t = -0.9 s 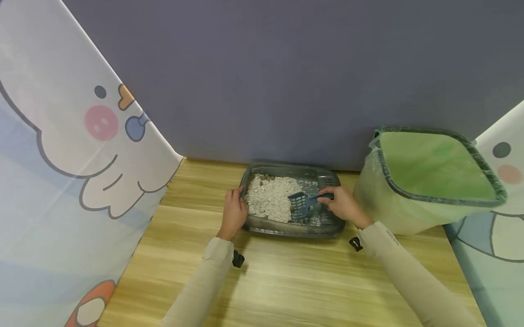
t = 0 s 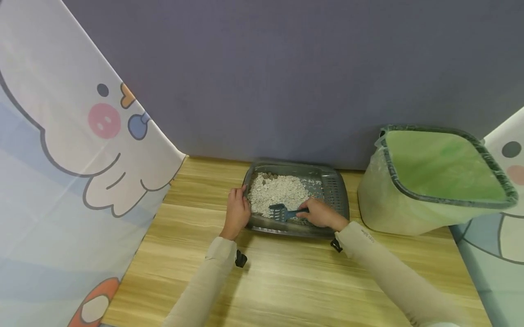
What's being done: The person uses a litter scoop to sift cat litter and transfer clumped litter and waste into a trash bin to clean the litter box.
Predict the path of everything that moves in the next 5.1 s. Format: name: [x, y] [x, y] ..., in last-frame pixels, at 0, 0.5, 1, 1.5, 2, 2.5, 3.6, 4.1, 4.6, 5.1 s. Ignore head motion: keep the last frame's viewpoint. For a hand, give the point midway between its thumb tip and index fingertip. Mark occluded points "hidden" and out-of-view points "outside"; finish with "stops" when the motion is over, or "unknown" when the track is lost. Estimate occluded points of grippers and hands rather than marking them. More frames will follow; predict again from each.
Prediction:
blue litter scoop: [283, 213] [276, 211] [278, 207] [286, 190] [291, 183] [292, 182] [299, 183] [308, 191] [309, 185] [298, 182]
right hand: [297, 216] [290, 219] [291, 213] [310, 205] [314, 201] [315, 202] [321, 193] [331, 198] [337, 200] [326, 202]

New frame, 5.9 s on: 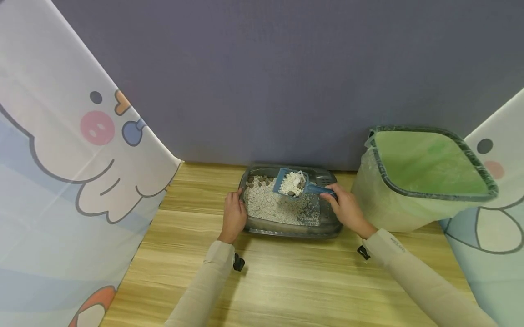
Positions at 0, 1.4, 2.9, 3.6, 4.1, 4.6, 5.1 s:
blue litter scoop: [300, 185] [314, 188] [307, 173] [423, 133] [441, 150] [362, 183] [304, 208]
right hand: [325, 196] [339, 192] [341, 187] [472, 152] [499, 164] unknown

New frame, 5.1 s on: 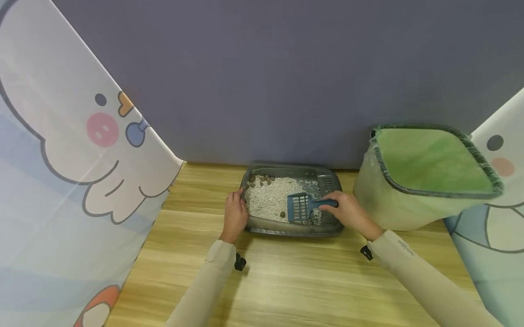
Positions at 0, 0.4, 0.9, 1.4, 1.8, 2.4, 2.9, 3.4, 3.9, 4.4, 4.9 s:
blue litter scoop: [305, 207] [291, 212] [277, 207] [287, 185] [281, 183] [266, 187] [269, 187] [289, 175] [296, 174] [302, 176] [301, 178]
right hand: [323, 207] [306, 218] [294, 211] [303, 185] [297, 180] [282, 187] [291, 190] [312, 188] [318, 182] [325, 178] [325, 183]

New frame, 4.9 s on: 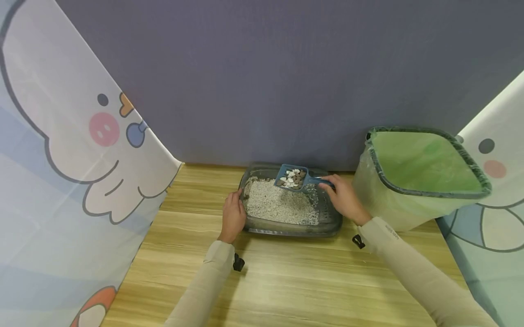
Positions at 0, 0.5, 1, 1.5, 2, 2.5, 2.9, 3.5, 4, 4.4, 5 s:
blue litter scoop: [300, 179] [303, 169] [350, 142] [435, 148] [450, 145] [337, 169] [292, 208] [267, 210] [263, 197] [261, 198] [282, 210]
right hand: [323, 183] [333, 177] [392, 154] [486, 162] [501, 160] [371, 180] [308, 207] [284, 214] [282, 199] [281, 197] [299, 206]

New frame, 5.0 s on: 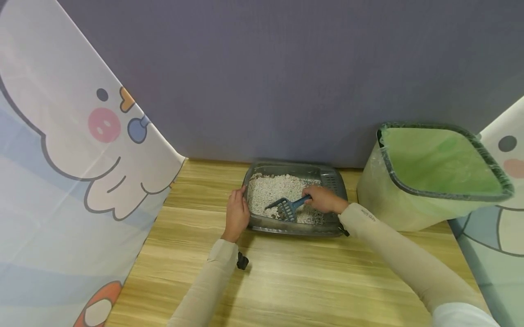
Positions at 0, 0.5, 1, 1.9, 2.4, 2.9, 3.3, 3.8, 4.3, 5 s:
blue litter scoop: [287, 209] [273, 211] [269, 203] [293, 169] [296, 170] [308, 168] [313, 166] [329, 150] [424, 133] [486, 146]
right hand: [305, 205] [289, 220] [291, 212] [319, 183] [329, 172] [339, 172] [344, 172] [370, 160] [479, 154] outside

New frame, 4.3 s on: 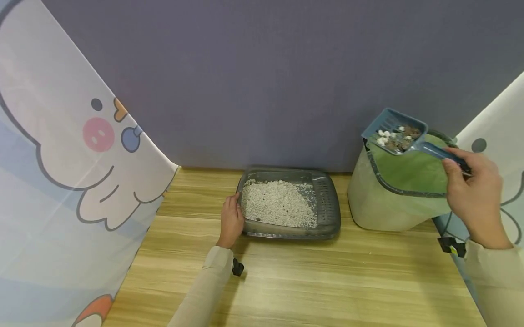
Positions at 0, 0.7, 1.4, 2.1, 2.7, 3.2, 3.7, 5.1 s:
blue litter scoop: [405, 136] [460, 146] [305, 191] [291, 188] [272, 186] [265, 185] [261, 190] [297, 166]
right hand: [455, 154] [506, 171] [331, 191] [309, 188] [290, 184] [282, 184] [280, 189] [328, 173]

